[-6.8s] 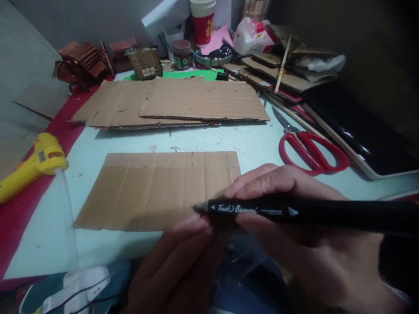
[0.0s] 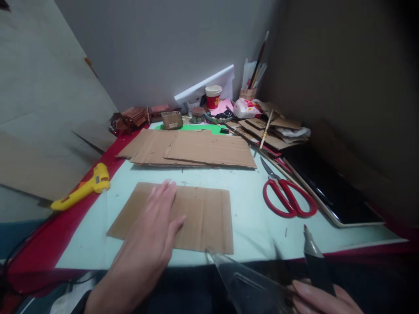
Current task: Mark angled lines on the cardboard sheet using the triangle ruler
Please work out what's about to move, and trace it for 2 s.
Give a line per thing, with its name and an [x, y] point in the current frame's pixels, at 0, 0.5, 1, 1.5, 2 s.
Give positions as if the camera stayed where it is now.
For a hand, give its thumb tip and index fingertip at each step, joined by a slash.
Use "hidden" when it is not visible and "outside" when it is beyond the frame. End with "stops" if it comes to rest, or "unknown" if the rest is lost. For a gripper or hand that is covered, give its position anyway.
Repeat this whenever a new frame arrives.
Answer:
black marker with orange end: hidden hidden [276, 234] [265, 228] [259, 221]
small rectangular cardboard sheet: [177, 216] [177, 219] [173, 238] [173, 237] [174, 233]
clear plastic triangle ruler: hidden hidden [226, 256] [223, 243] [222, 238]
left hand: [179, 217]/[176, 186] [180, 207]/[184, 187] [172, 220]/[184, 199] [167, 237]/[191, 222] [193, 236]/[204, 220]

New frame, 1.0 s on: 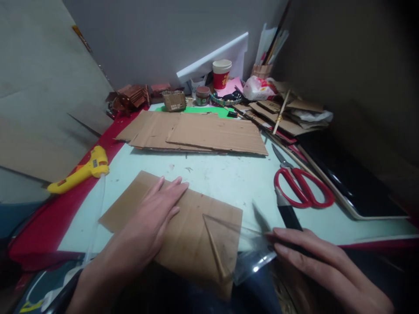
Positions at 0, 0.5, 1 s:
black marker with orange end: [293, 225] [280, 219] [274, 211]
clear plastic triangle ruler: [234, 245] [232, 232] [232, 227]
left hand: [176, 207]/[190, 185] [172, 224]/[197, 210] [199, 224]/[211, 208]
right hand: [291, 264]/[269, 248] [286, 248]/[263, 239] [285, 236]/[268, 239]

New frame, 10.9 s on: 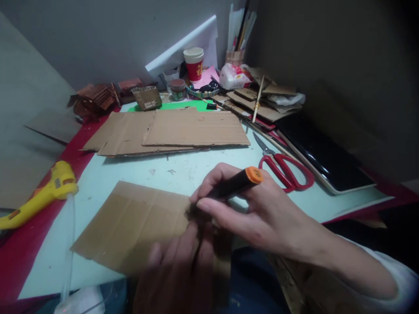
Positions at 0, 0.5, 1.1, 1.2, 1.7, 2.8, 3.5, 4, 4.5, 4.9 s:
black marker with orange end: [226, 188] [222, 183] [223, 184] [221, 186] [240, 192] [284, 190] [298, 190] [345, 189] [232, 193] [233, 193]
clear plastic triangle ruler: hidden [221, 239] [222, 241] [221, 242] [221, 239] [219, 232] [219, 230] [220, 230] [220, 233] [220, 234]
left hand: [182, 262]/[206, 230] [196, 267]/[209, 229] [188, 265]/[211, 228] [188, 263]/[209, 229] [187, 262]/[208, 228] [190, 260]/[212, 229] [187, 259]/[210, 230] [190, 258]/[211, 231] [188, 261]/[206, 227] [194, 262]/[208, 228]
right hand: [198, 202]/[199, 203] [201, 198]/[200, 196] [199, 202]/[201, 200] [200, 204]/[199, 202] [220, 209]/[218, 209] [258, 202]/[254, 201] [272, 199]/[268, 199] [309, 193]/[307, 191] [215, 206]/[214, 196] [217, 207]/[215, 200]

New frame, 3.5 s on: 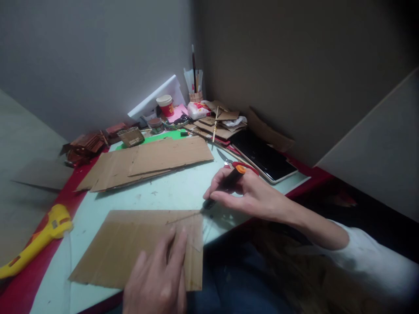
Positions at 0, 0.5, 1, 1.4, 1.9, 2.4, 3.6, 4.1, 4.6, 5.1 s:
black marker with orange end: [225, 185] [239, 178] [188, 197] [188, 196] [203, 192] [221, 190] [215, 225] [204, 223] [203, 223] [211, 228]
small rectangular cardboard sheet: [144, 247] [144, 247] [144, 247] [144, 247] [144, 247] [144, 247] [144, 247] [147, 231] stops
clear plastic triangle ruler: [193, 231] [193, 230] [193, 233] [193, 233] [193, 232] [193, 231] [190, 241] [181, 234] [180, 235] [183, 242]
left hand: [170, 261]/[184, 232] [171, 258]/[184, 231] [169, 261]/[181, 230] [174, 261]/[183, 230] [171, 264]/[183, 231] [169, 260]/[183, 230] [172, 284]/[175, 249] [161, 262]/[169, 233] [175, 266]/[171, 230] [171, 264]/[172, 232]
right hand: [209, 194]/[211, 195] [222, 185]/[224, 184] [176, 208]/[179, 202] [177, 208]/[178, 204] [192, 203]/[192, 200] [210, 199]/[209, 195] [216, 247]/[206, 247] [209, 250]/[194, 246] [210, 253]/[192, 247] [224, 261]/[205, 258]

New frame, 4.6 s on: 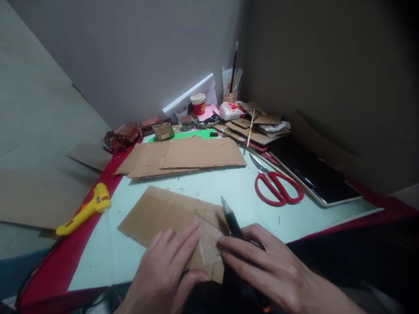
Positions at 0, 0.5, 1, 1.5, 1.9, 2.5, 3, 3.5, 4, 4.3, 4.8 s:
black marker with orange end: [237, 234] [247, 242] [245, 247] [248, 251] [248, 250] [247, 248] [305, 242] [257, 202] [254, 262] [262, 264] [249, 216]
clear plastic triangle ruler: [209, 240] [212, 247] stops
left hand: [202, 270]/[200, 231] [197, 267]/[200, 233] [196, 263]/[199, 231] [195, 256]/[203, 234] [194, 257]/[201, 236] [194, 256]/[201, 237] [197, 259]/[203, 237] [200, 261]/[201, 238] stops
right hand: [245, 270]/[223, 257] [264, 286]/[237, 273] [268, 300]/[236, 277] [264, 302]/[238, 278] [265, 297]/[237, 277] [265, 298]/[237, 278] [275, 235]/[267, 218] [240, 200]/[236, 196] [243, 271]/[234, 261] [251, 265]/[240, 258] [231, 216]/[223, 206]

